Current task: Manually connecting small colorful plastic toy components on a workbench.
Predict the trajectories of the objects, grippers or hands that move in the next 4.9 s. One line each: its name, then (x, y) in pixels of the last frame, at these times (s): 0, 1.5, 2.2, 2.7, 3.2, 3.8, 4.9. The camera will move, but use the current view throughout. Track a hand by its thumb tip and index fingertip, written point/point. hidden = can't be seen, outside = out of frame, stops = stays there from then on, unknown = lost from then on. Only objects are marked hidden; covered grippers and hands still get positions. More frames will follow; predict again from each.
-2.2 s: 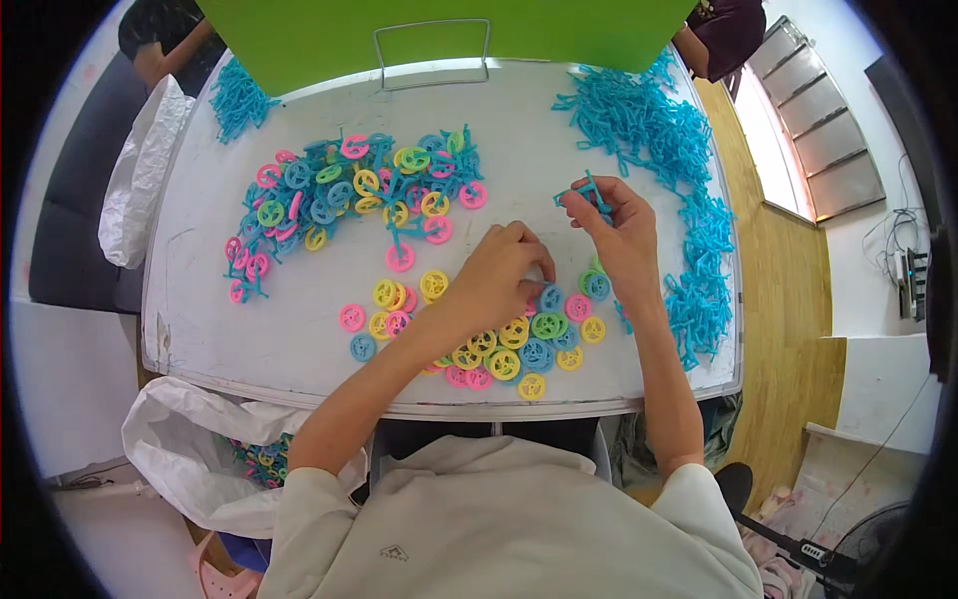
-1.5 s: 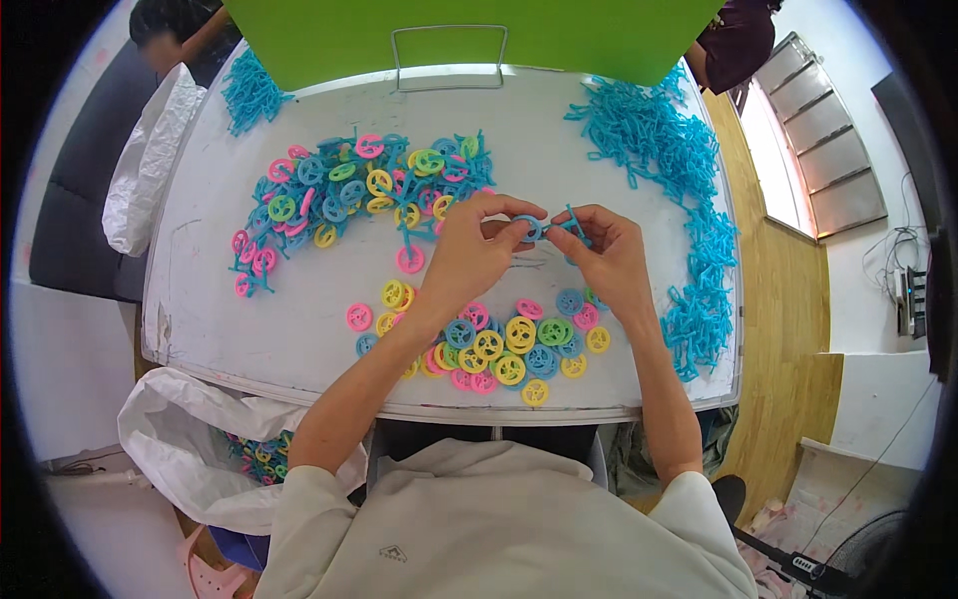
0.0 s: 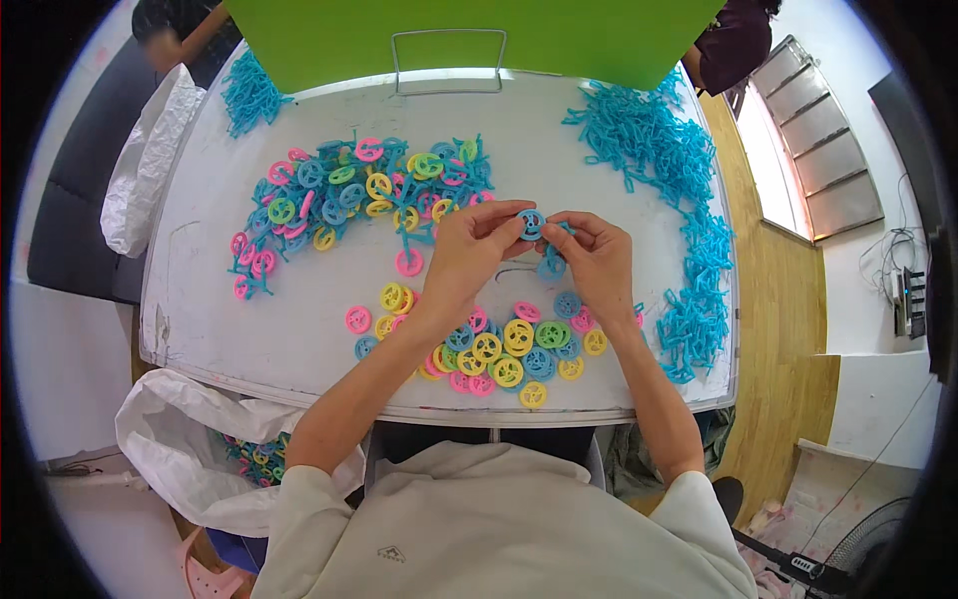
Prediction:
yellow plastic wheel: (394, 297) (394, 297) (394, 297) (399, 295) (494, 245) (524, 194) (188, 304)
teal plastic toy frame: hidden hidden hidden hidden (705, 263) (572, 208) (554, 224)
left hand: (520, 219)/(533, 207) (521, 216)/(530, 206) (447, 165)/(449, 142) (398, 298)/(387, 279) (493, 240)/(487, 237) (518, 181)/(521, 184) (187, 295)/(183, 291)
right hand: (546, 228)/(542, 223) (553, 232)/(554, 214) (678, 323)/(685, 299) (692, 314)/(689, 294) (692, 263)/(699, 242) (554, 227)/(552, 214) (566, 226)/(552, 214)

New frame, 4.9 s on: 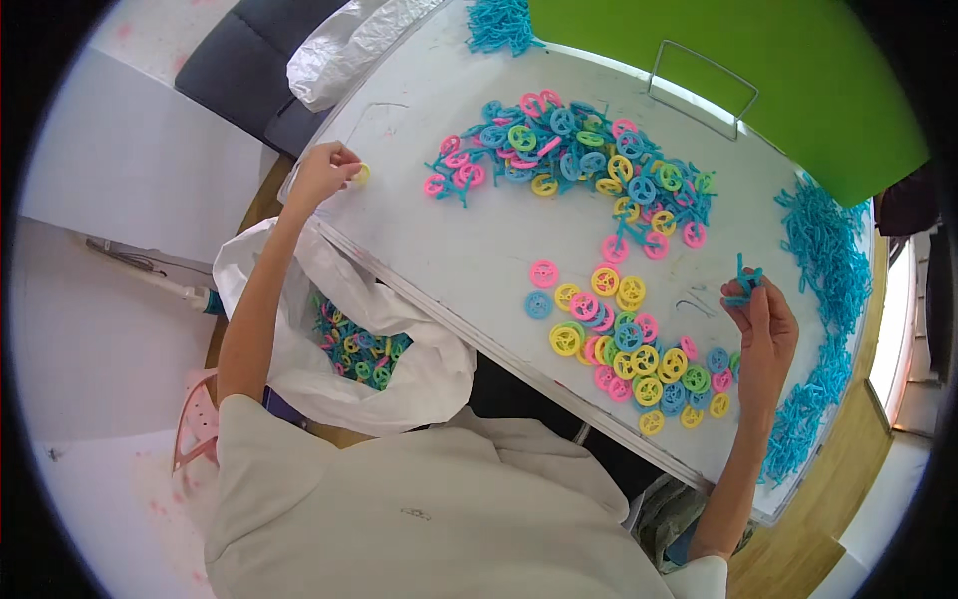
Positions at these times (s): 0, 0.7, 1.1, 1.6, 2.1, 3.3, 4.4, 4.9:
teal plastic toy frame: (744, 285) (722, 291) (720, 287) (731, 290) (721, 295) (738, 287) (738, 286) (755, 279)
yellow plastic wheel: (605, 280) (599, 285) (695, 254) (707, 266) (701, 274) (719, 267) (715, 267) (732, 281)
left hand: (362, 166)/(358, 160) (596, 284)/(603, 260) (704, 255)/(702, 245) (712, 262)/(716, 260) (701, 268)/(708, 268) (712, 260)/(726, 250) (711, 262)/(719, 252) (717, 283)/(731, 277)
right hand: (753, 292)/(745, 275) (728, 291)/(727, 280) (719, 298)/(723, 289) (729, 296)/(728, 290) (718, 299)/(718, 296) (731, 294)/(741, 268) (728, 291)/(742, 270) (776, 284)/(764, 257)

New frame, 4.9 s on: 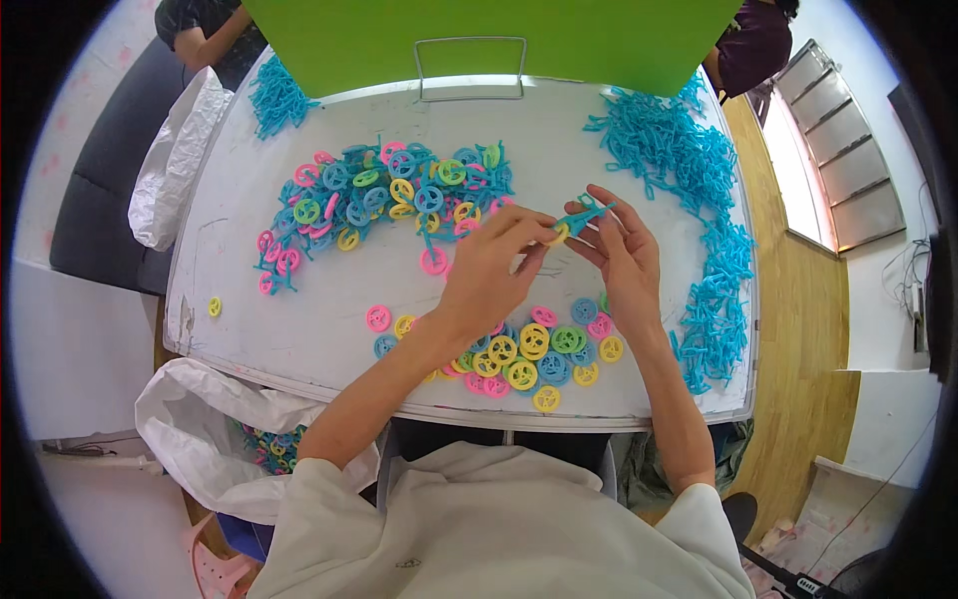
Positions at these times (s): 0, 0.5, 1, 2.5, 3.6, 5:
teal plastic toy frame: (582, 219) (581, 228) (567, 243) (552, 256) (481, 236) hidden
yellow plastic wheel: (558, 234) (582, 263) (564, 271) (542, 277) (496, 237) hidden
yellow plastic wheel: hidden (501, 282) (529, 240) (541, 231) hidden hidden
yellow plastic wheel: (472, 299) (472, 299) (472, 299) (472, 299) (472, 299) (517, 221)
left hand: (541, 244)/(550, 232) (499, 271)/(500, 254) (532, 235)/(530, 234) (530, 232)/(532, 217) (465, 289)/(473, 271) (525, 212)/(528, 212)
right hand: (606, 212)/(585, 193) (571, 238)/(564, 221) (552, 255)/(548, 239) (557, 240)/(559, 235) (690, 374)/(695, 343) (563, 218)/(570, 227)

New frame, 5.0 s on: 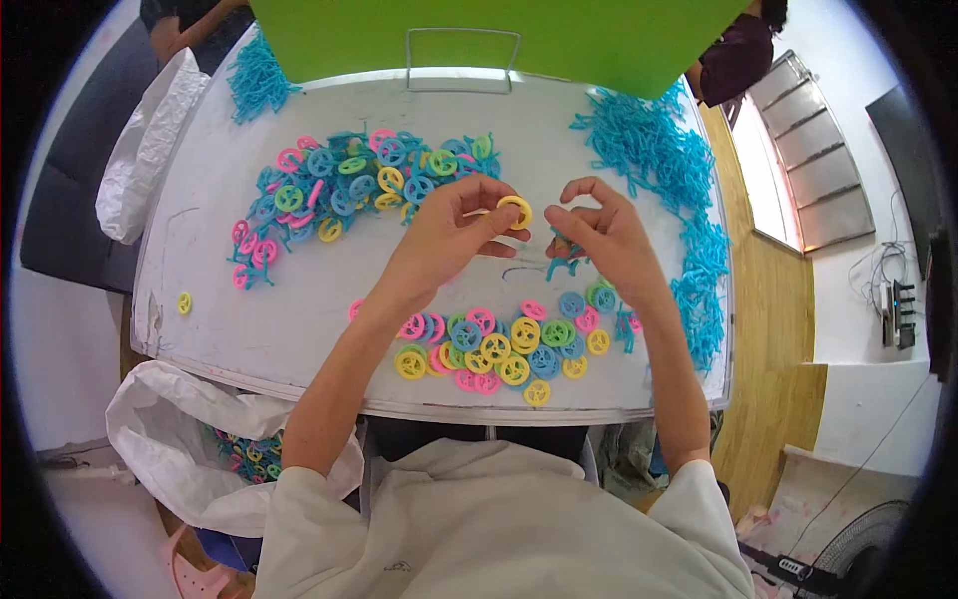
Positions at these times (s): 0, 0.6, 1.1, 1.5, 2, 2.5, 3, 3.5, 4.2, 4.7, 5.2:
yellow plastic wheel: (513, 213) (521, 213) (511, 222) (510, 226) (506, 207) (524, 216) (509, 202) (600, 214) (604, 220) hidden hidden
teal plastic toy frame: (566, 255) (562, 227) (551, 236) (546, 239) (539, 217) (543, 238) (533, 227) (601, 184) (580, 210) (559, 225) (548, 236)
yellow plastic wheel: (597, 341) (597, 341) (597, 341) (597, 341) (597, 341) (597, 341) (597, 341) (597, 341) (526, 212) (520, 218) (512, 228)
left hand: (521, 204)/(521, 205) (522, 205)/(527, 206) (518, 219)/(515, 218) (509, 230)/(505, 225) (504, 212)/(503, 196) (514, 220)/(522, 199) (503, 203)/(508, 190) (561, 281)/(567, 268) (530, 213)/(539, 193) (523, 216)/(523, 204) (520, 230)/(516, 219)
right hand: (556, 211)/(562, 221) (547, 213)/(538, 213) (538, 221)/(533, 218) (532, 226)/(527, 221) (538, 222)/(534, 206) (541, 222)/(539, 216) (547, 236)/(538, 211) (609, 200)/(595, 184) (573, 218)/(575, 212) (550, 235)/(555, 228) (544, 244)/(544, 237)

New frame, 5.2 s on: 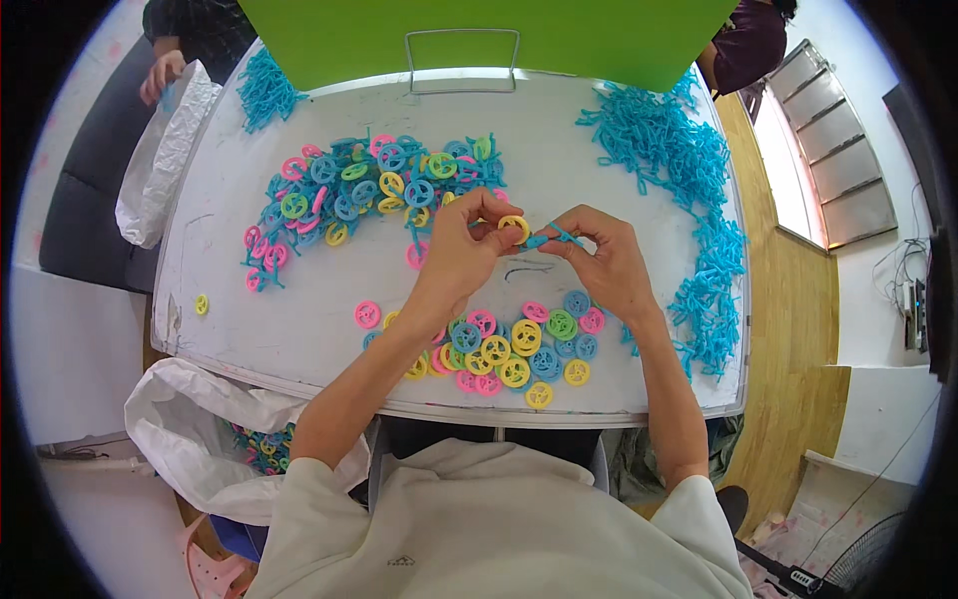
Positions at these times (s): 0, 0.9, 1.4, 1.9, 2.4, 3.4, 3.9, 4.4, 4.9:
yellow plastic wheel: hidden (588, 231) (584, 236) (578, 233) (572, 240) (544, 228) hidden hidden hidden
teal plastic toy frame: (549, 237) (567, 213) (561, 212) (552, 209) (547, 212) (523, 222) hidden hidden hidden
yellow plastic wheel: (513, 229) (535, 217) (531, 214) (522, 215) (517, 217) (509, 251) hidden hidden hidden
pink plastic wheel: (367, 314) (367, 314) (367, 314) (367, 314) (367, 314) (420, 257) (551, 223) (542, 225) (524, 206)
teal plastic toy frame: hidden hidden hidden hidden hidden hidden (706, 290) (629, 231) (559, 225)
left hand: (522, 231)/(518, 220) (526, 215)/(533, 199) (522, 212)/(525, 197) (509, 212)/(515, 200) (524, 220)/(519, 199) (418, 268)/(412, 255) (551, 214)/(548, 214) (546, 219)/(547, 215) (521, 192)/(530, 198)
right hand: (545, 245)/(545, 238) (553, 226)/(556, 201) (547, 226)/(556, 201) (548, 226)/(547, 202) (550, 230)/(547, 208) (705, 318)/(712, 290) (704, 302)/(711, 288) (640, 235)/(637, 221) (568, 231)/(563, 215)

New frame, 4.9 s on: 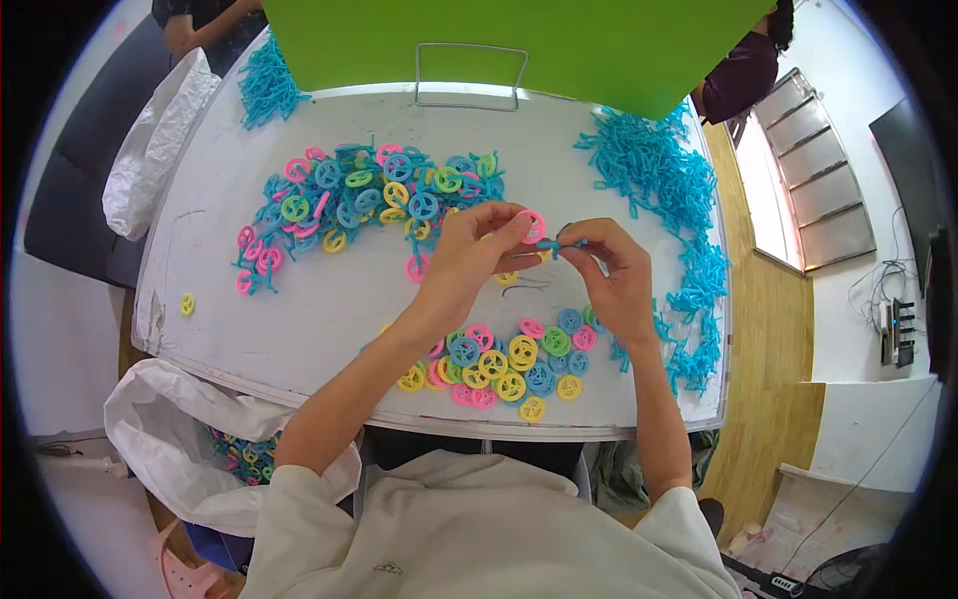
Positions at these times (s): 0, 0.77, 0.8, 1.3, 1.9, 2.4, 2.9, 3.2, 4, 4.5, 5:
pink plastic wheel: (530, 226) (531, 240) (532, 238) (524, 240) (531, 243) (542, 235) (538, 230) (534, 234) (555, 250) hidden hidden
teal plastic toy frame: (558, 246) (562, 244) (563, 243) (556, 254) (560, 253) (554, 256) (551, 255) (548, 252) (558, 275) (593, 235) (562, 257)
pink plastic wheel: (440, 283) (440, 283) (440, 283) (440, 283) (440, 283) (440, 283) (440, 283) (440, 283) (498, 282) (533, 281) (519, 257)
left hand: (526, 212)/(532, 218) (532, 228)/(534, 231) (533, 228)/(535, 231) (525, 233)/(524, 235) (524, 238)/(522, 237) (534, 230)/(540, 218) (530, 228)/(532, 219) (523, 226)/(522, 220) (543, 242)/(552, 243) (540, 290)/(535, 283) (530, 247)/(530, 247)
right hand: (567, 252)/(563, 237) (565, 255)/(565, 226) (566, 253)/(568, 221) (546, 252)/(542, 240) (551, 251)/(544, 241) (559, 243)/(555, 236) (558, 239)/(553, 232) (556, 246)/(558, 230) (570, 270)/(563, 247) (582, 245)/(583, 234) (552, 269)/(554, 258)

